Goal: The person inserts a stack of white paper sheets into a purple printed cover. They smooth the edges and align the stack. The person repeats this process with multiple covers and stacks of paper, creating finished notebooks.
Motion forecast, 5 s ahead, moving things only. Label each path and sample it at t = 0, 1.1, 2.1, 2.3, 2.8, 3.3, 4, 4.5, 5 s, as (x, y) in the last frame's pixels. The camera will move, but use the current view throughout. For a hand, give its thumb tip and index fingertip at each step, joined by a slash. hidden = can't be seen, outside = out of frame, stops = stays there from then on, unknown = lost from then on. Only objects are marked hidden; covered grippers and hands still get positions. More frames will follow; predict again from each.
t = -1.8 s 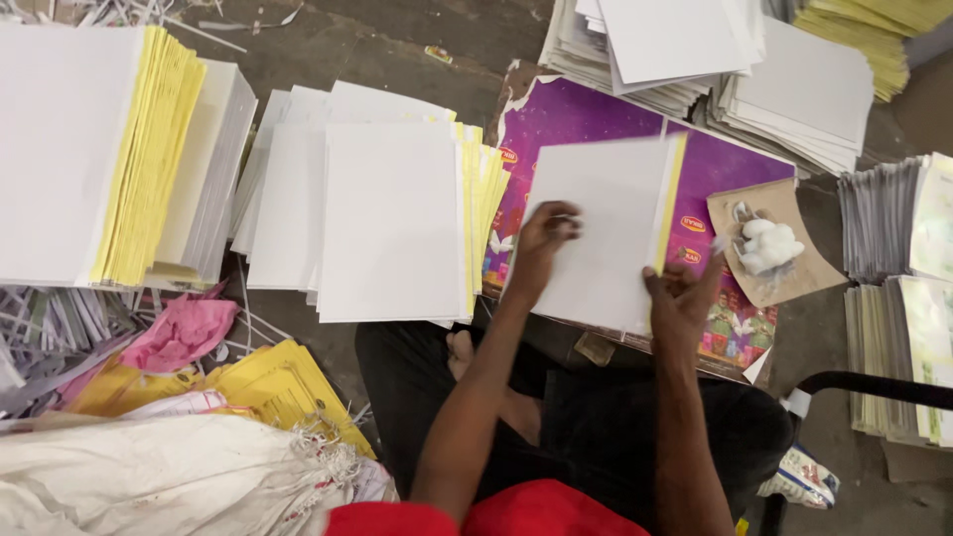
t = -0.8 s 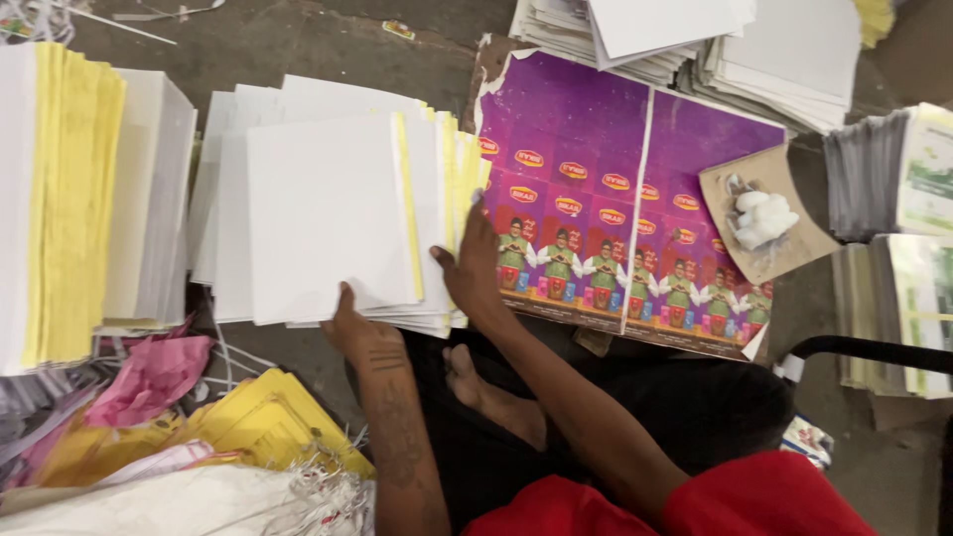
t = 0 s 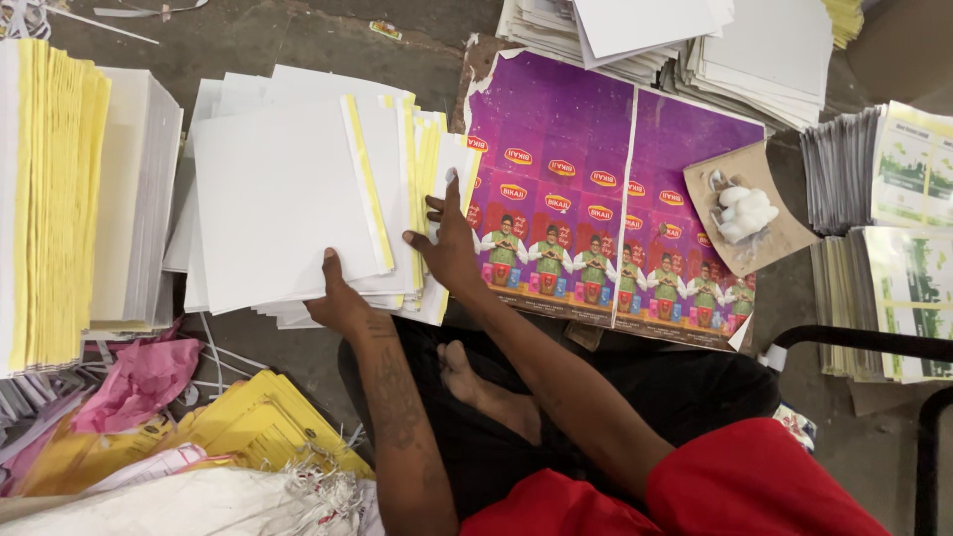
stack of yellow-edged white sheets: (328, 205) (394, 439) (478, 384) (540, 345) (678, 276) (627, 210) (634, 207) (661, 243) (720, 248)
left hand: (332, 255)/(315, 252) (340, 482)/(323, 459) (403, 437)/(369, 410) (448, 411)/(413, 374) (562, 285)/(514, 184) (528, 227)/(483, 184) (541, 213)/(495, 164) (560, 258)/(559, 183) (604, 263)/(610, 189)
right hand: (405, 237)/(460, 173) (428, 280)/(456, 200) (544, 360)/(597, 259) (605, 359)/(665, 265) (692, 287)/(740, 202) (656, 236)/(698, 182) (669, 221)/(746, 163) (664, 269)/(746, 183) (714, 281)/(868, 167)

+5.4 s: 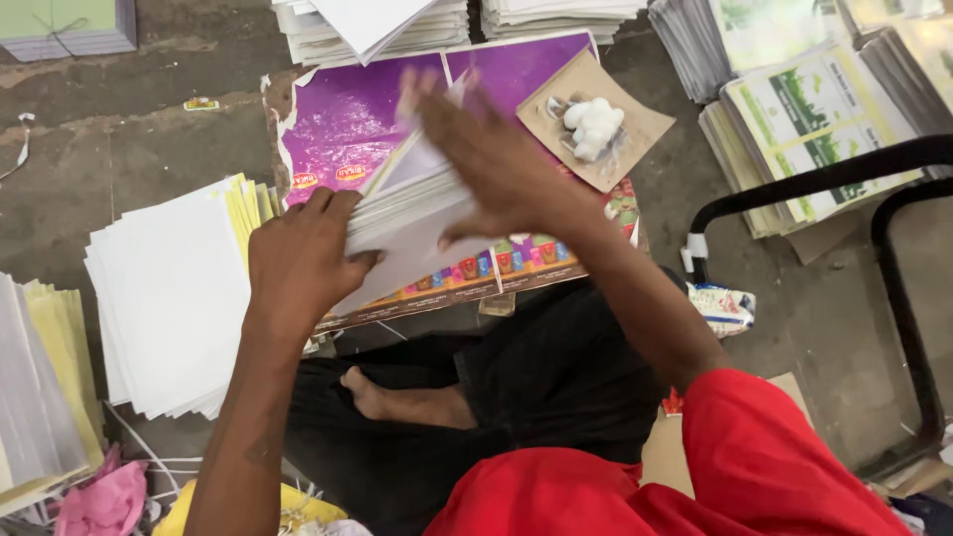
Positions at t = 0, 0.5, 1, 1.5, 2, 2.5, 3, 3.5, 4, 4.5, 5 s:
stack of yellow-edged white sheets: (410, 216) (404, 216) (297, 150) (142, 104) (181, 127) (149, 121) stops
stack of yellow-edged white sheets: (171, 295) (171, 295) (171, 295) (171, 295) (171, 295) (171, 295) (190, 297) (216, 307) (127, 285) (343, 358) (383, 251)
left hand: (380, 261)/(353, 203) (398, 253)/(371, 206) (263, 205)/(184, 153) (130, 143)/(112, 169) (167, 167)/(149, 199) (97, 212)/(53, 218) (222, 355)/(234, 349) (212, 359)/(225, 337) (153, 307)/(111, 308) (216, 443)/(200, 422) (323, 331)/(283, 293)
right hand: (447, 261)/(411, 127) (454, 240)/(398, 129) (451, 199)/(496, 160) (436, 215)/(447, 160) (427, 200)/(435, 149) (434, 208)/(452, 162) (439, 220)/(461, 178) (445, 221)/(472, 181) (447, 220)/(473, 179) (541, 229)/(481, 209) (520, 259)/(579, 166)

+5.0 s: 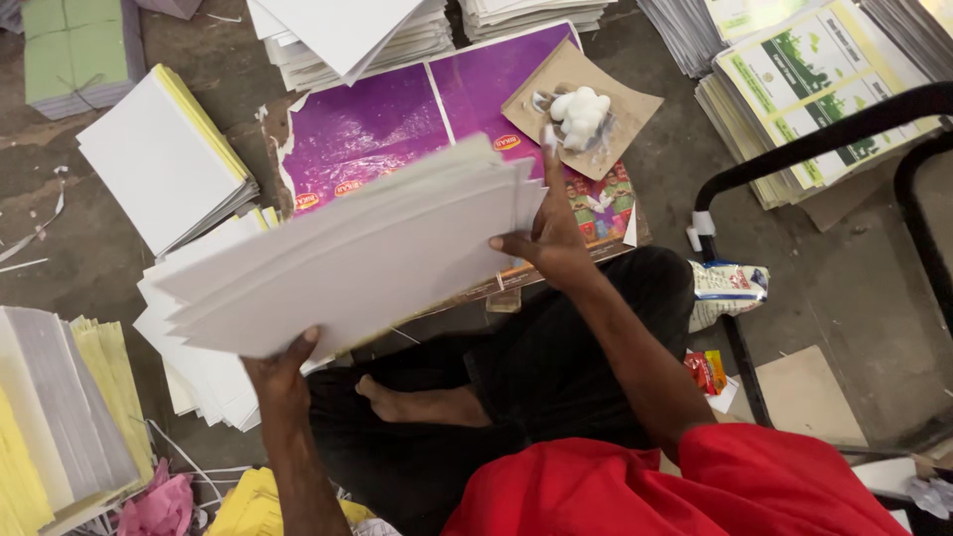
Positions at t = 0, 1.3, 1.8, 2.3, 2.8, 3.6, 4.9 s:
stack of yellow-edged white sheets: (357, 253) (387, 244) (403, 252) (325, 221) (134, 132) (178, 165) (178, 165)
stack of yellow-edged white sheets: (209, 365) (209, 365) (209, 365) (209, 365) (209, 365) (136, 307) (99, 418)
left hand: (320, 330)/(284, 298) (322, 276)/(294, 255) (367, 287)/(309, 222) (290, 270)/(242, 261) (121, 168)/(127, 178) (246, 383)/(227, 381) (248, 357)/(253, 402)
right hand: (495, 248)/(550, 150) (459, 219)/(483, 134) (465, 250)/(475, 153) (483, 215)/(504, 165) (447, 220)/(470, 165) (436, 224)/(451, 172) (451, 228)/(473, 182)

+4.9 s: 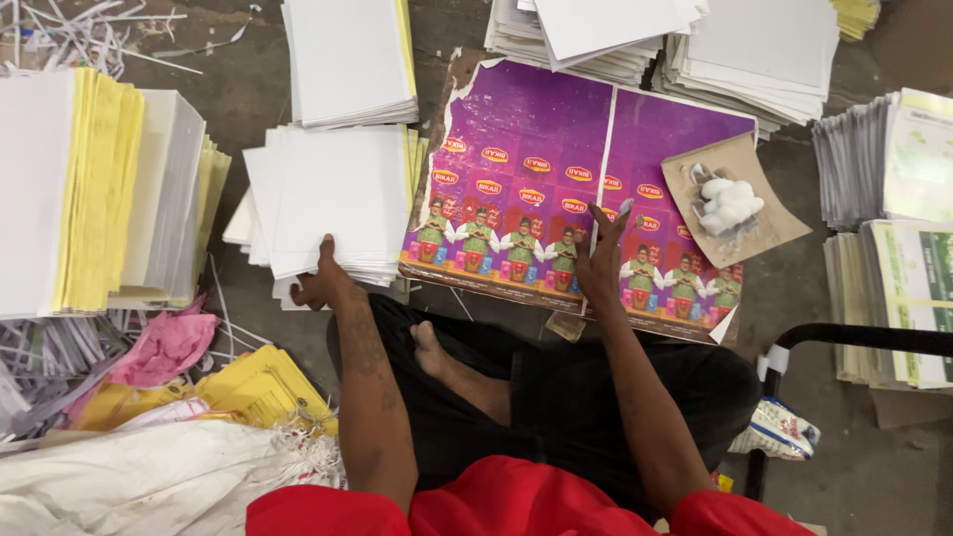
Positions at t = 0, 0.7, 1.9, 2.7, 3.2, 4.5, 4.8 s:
stack of yellow-edged white sheets: (331, 201) (333, 207) (323, 330) (499, 333) (556, 215) (547, 212) (558, 213)
left hand: (329, 241)/(305, 283) (330, 241)/(325, 239) (289, 340)/(289, 314) (404, 345)/(369, 302) (467, 242)/(428, 183) (471, 226)/(451, 200) (488, 228)/(455, 155)
right hand: (578, 233)/(625, 204) (578, 234)/(613, 204) (564, 239)/(578, 203) (552, 355)/(597, 280) (602, 281)/(643, 207) (617, 240)/(646, 203) (616, 262)/(676, 183)

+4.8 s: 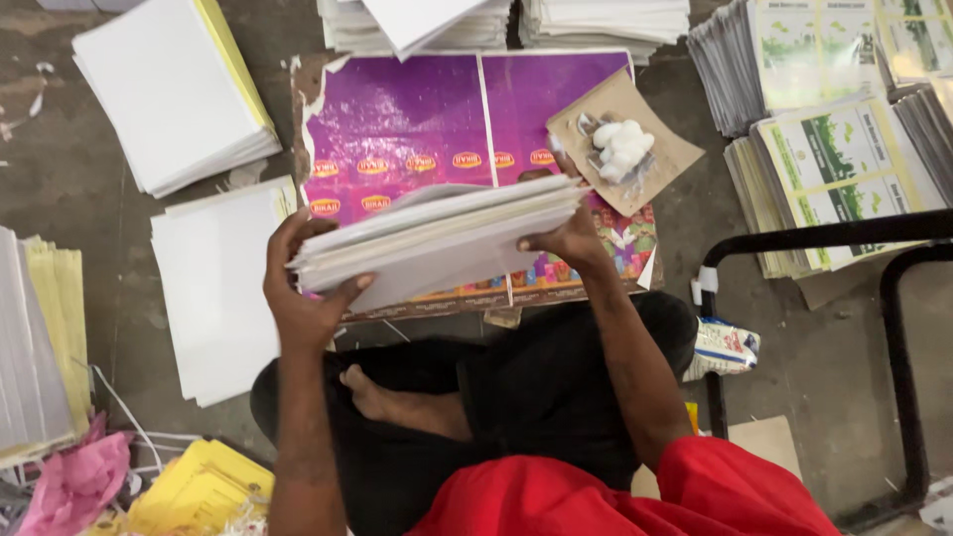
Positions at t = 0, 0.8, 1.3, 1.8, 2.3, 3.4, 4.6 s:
stack of yellow-edged white sheets: (435, 241) (447, 234) (388, 212) (81, 29) (163, 62) (182, 72) (182, 72)
stack of yellow-edged white sheets: (223, 290) (223, 290) (223, 290) (223, 290) (223, 290) (185, 210) (217, 345)
left hand: (374, 272)/(307, 211) (449, 263)/(421, 201) (395, 243)/(346, 200) (73, 84)/(78, 77) (151, 92)/(140, 101) (229, 281)/(194, 308) (106, 402)/(68, 394)
right hand: (521, 253)/(553, 155) (515, 244)/(545, 151) (543, 220)/(578, 183) (496, 233)/(522, 185) (498, 224)/(516, 175) (506, 226)/(539, 181) (480, 248)/(514, 173)

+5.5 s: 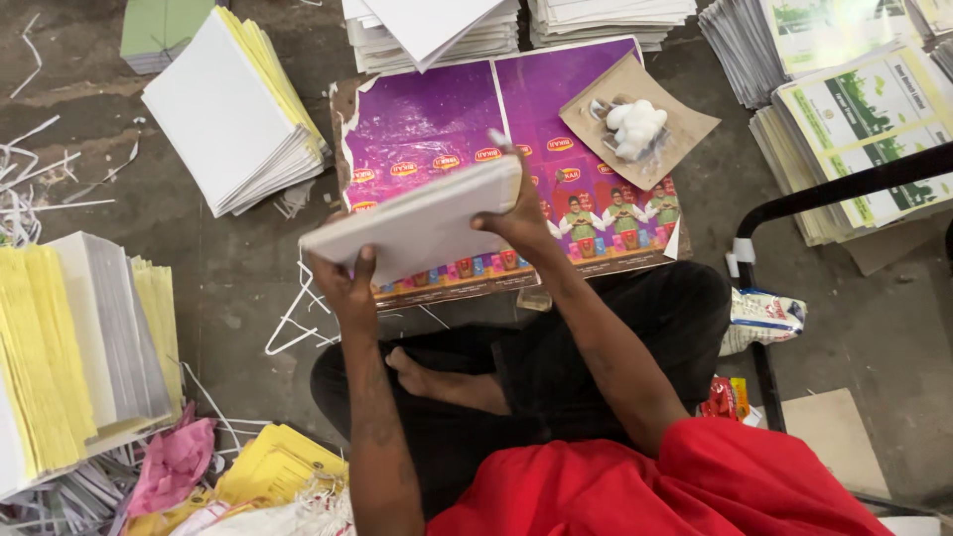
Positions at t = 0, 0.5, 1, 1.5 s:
stack of yellow-edged white sheets: (417, 220) (408, 218) (379, 220) (196, 75)
left hand: (373, 245)/(338, 223) (357, 247)/(328, 227) (341, 291)/(329, 278) (222, 145)/(223, 151)
right hand: (470, 224)/(500, 144) (452, 223)/(474, 169) (366, 220)/(291, 175) (404, 245)/(348, 174)

